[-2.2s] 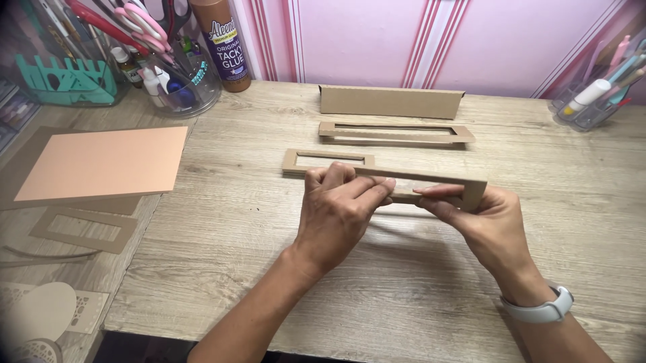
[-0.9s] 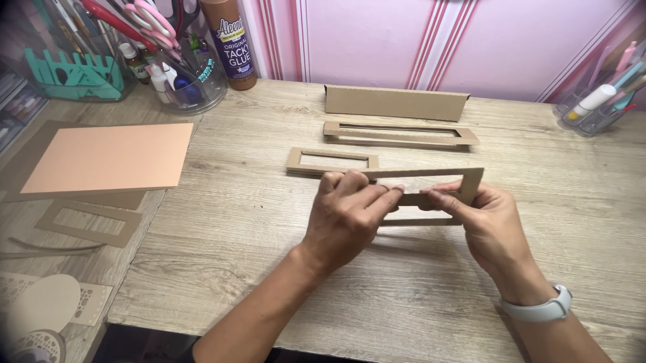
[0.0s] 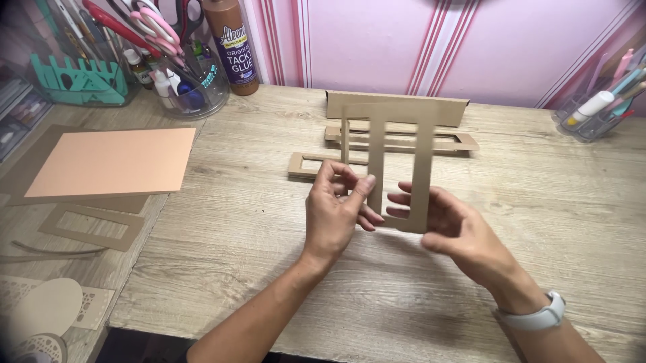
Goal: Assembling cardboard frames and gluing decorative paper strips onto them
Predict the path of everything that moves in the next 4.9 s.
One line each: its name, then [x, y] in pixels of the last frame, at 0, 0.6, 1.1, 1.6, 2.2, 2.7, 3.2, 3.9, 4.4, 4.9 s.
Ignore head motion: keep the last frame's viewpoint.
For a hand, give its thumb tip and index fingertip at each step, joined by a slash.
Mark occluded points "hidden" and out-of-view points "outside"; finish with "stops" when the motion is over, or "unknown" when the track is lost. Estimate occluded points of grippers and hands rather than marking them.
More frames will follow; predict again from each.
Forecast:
short folded cardboard window frame: [389, 164] [378, 198] [370, 193] [368, 197] [387, 197] [395, 206] [397, 206] [402, 207] [402, 203] [403, 201]
left hand: [372, 178]/[357, 180] [411, 214]/[414, 201] [401, 207]/[403, 193] [401, 207]/[403, 198] [389, 204]/[393, 185] [401, 215]/[403, 201] [396, 209]/[395, 201] [390, 204]/[391, 196] [396, 211]/[396, 191] [395, 208]/[397, 196]
right hand: [420, 241]/[400, 187] [436, 194]/[424, 193] [417, 215]/[431, 186] [411, 217]/[413, 195] [440, 199]/[442, 187] [408, 210]/[405, 206] [412, 212]/[410, 205] [417, 213]/[416, 202] stops

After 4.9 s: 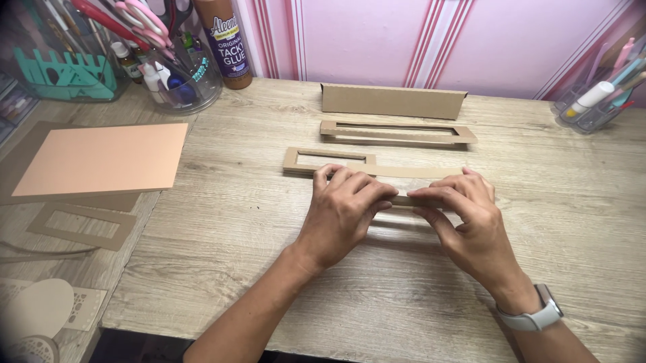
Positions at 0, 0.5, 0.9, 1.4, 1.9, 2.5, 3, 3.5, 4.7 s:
short folded cardboard window frame: [400, 197] [399, 210] [399, 209] [394, 197] [397, 194] [385, 171] [368, 189] [360, 197] [395, 191]
left hand: [391, 204]/[393, 192] [390, 198]/[387, 203] [387, 201]/[390, 196] [376, 193]/[379, 185] [388, 208]/[390, 188] [362, 192]/[395, 172] [399, 205]/[401, 196] [396, 202]/[400, 201] [396, 205]/[392, 189]
right hand: [418, 210]/[413, 195] [412, 214]/[408, 201] [414, 208]/[413, 204] [441, 197]/[433, 195] [418, 211]/[413, 193] [425, 203]/[478, 146] [411, 207]/[410, 206] [403, 209]/[403, 203] [425, 198]/[424, 196]

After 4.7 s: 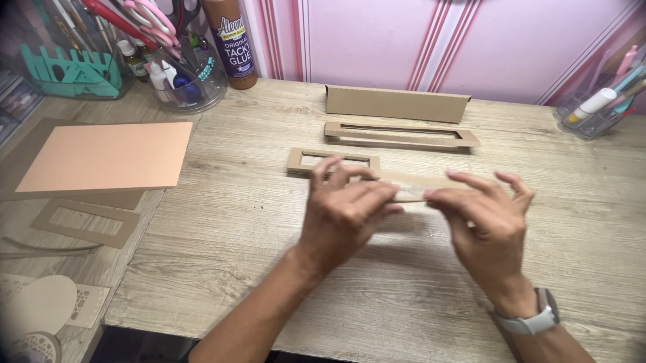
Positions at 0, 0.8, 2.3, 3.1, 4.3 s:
short folded cardboard window frame: [402, 194] [402, 200] [405, 183] [412, 194] [368, 210]
left hand: [402, 207]/[399, 192] [398, 197]/[391, 199] [390, 187]/[402, 185] [390, 191]/[393, 182] [418, 193]/[416, 193]
right hand: [431, 202]/[430, 199] [417, 205]/[412, 196] [461, 181]/[444, 183] [456, 192]/[495, 144] [428, 203]/[442, 174]

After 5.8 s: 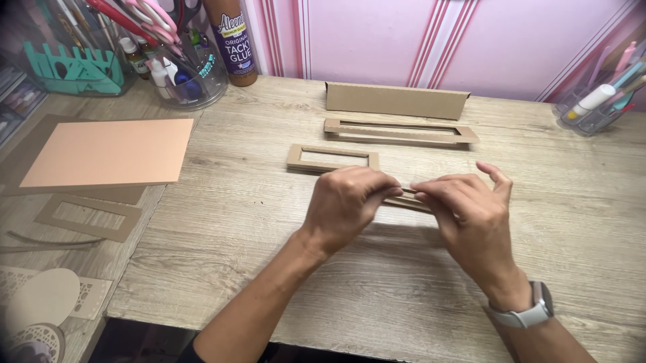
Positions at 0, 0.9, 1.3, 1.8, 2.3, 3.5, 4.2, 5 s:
short folded cardboard window frame: [399, 197] [406, 191] [404, 167] [421, 180] [428, 180] [393, 203] [396, 214] [388, 220]
left hand: [396, 190]/[400, 190] [396, 195]/[395, 176] [371, 165]/[379, 157] [414, 194]/[404, 166] [408, 194]/[409, 167] [382, 185]/[393, 184] [380, 206]/[378, 219] [363, 212]/[367, 218]
right hand: [418, 193]/[416, 190] [441, 190]/[445, 175] [435, 194]/[437, 152] [421, 204]/[427, 182] [419, 197]/[429, 175] [423, 210]/[420, 179] [415, 217]/[412, 205] [414, 224]/[410, 209]

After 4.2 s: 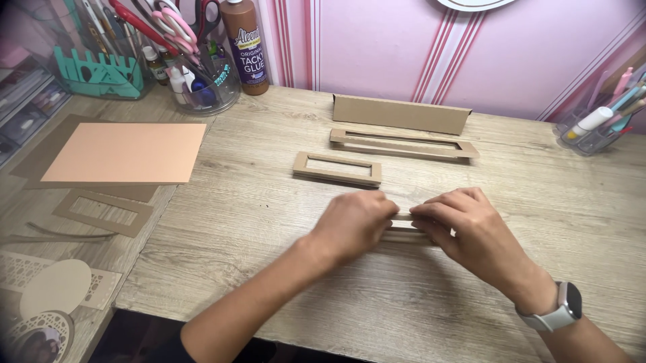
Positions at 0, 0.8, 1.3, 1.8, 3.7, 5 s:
short folded cardboard window frame: [399, 224] [390, 230] [379, 235] [374, 225] [325, 170] [325, 170]
left hand: [383, 215]/[381, 228] [366, 220]/[370, 226] [349, 231]/[363, 214] [339, 230]/[345, 205] outside outside
right hand: [416, 227]/[414, 215] [416, 233]/[412, 219] [417, 251]/[414, 226] [411, 243]/[407, 215] [331, 226]/[315, 210] [174, 345]/[164, 331]

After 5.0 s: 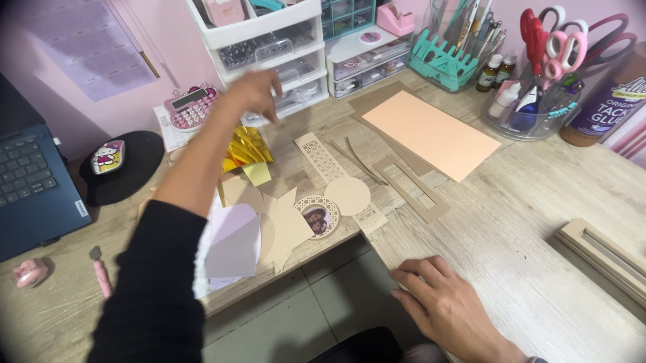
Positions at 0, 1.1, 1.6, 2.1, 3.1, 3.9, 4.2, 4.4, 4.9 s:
lattice-cut paper strip: [339, 182] [341, 182] [323, 115] [435, 58] outside outside stops
beige cardstock circle: [347, 196] [347, 196] [337, 162] [339, 179] stops
clear plastic strip: [283, 126] [513, 271] [514, 267] [517, 260] [517, 260] hidden hidden hidden hidden
left hand: [278, 123]/[283, 98] [321, 159]/[312, 132] [305, 70]/[303, 52] [422, 26]/[418, 31] [538, 352]/[567, 349] outside outside outside [585, 334]/outside
right hand: [394, 292]/[392, 276] [538, 319]/[549, 282] [532, 305]/[539, 284] [564, 300]/[570, 272] outside outside outside outside outside

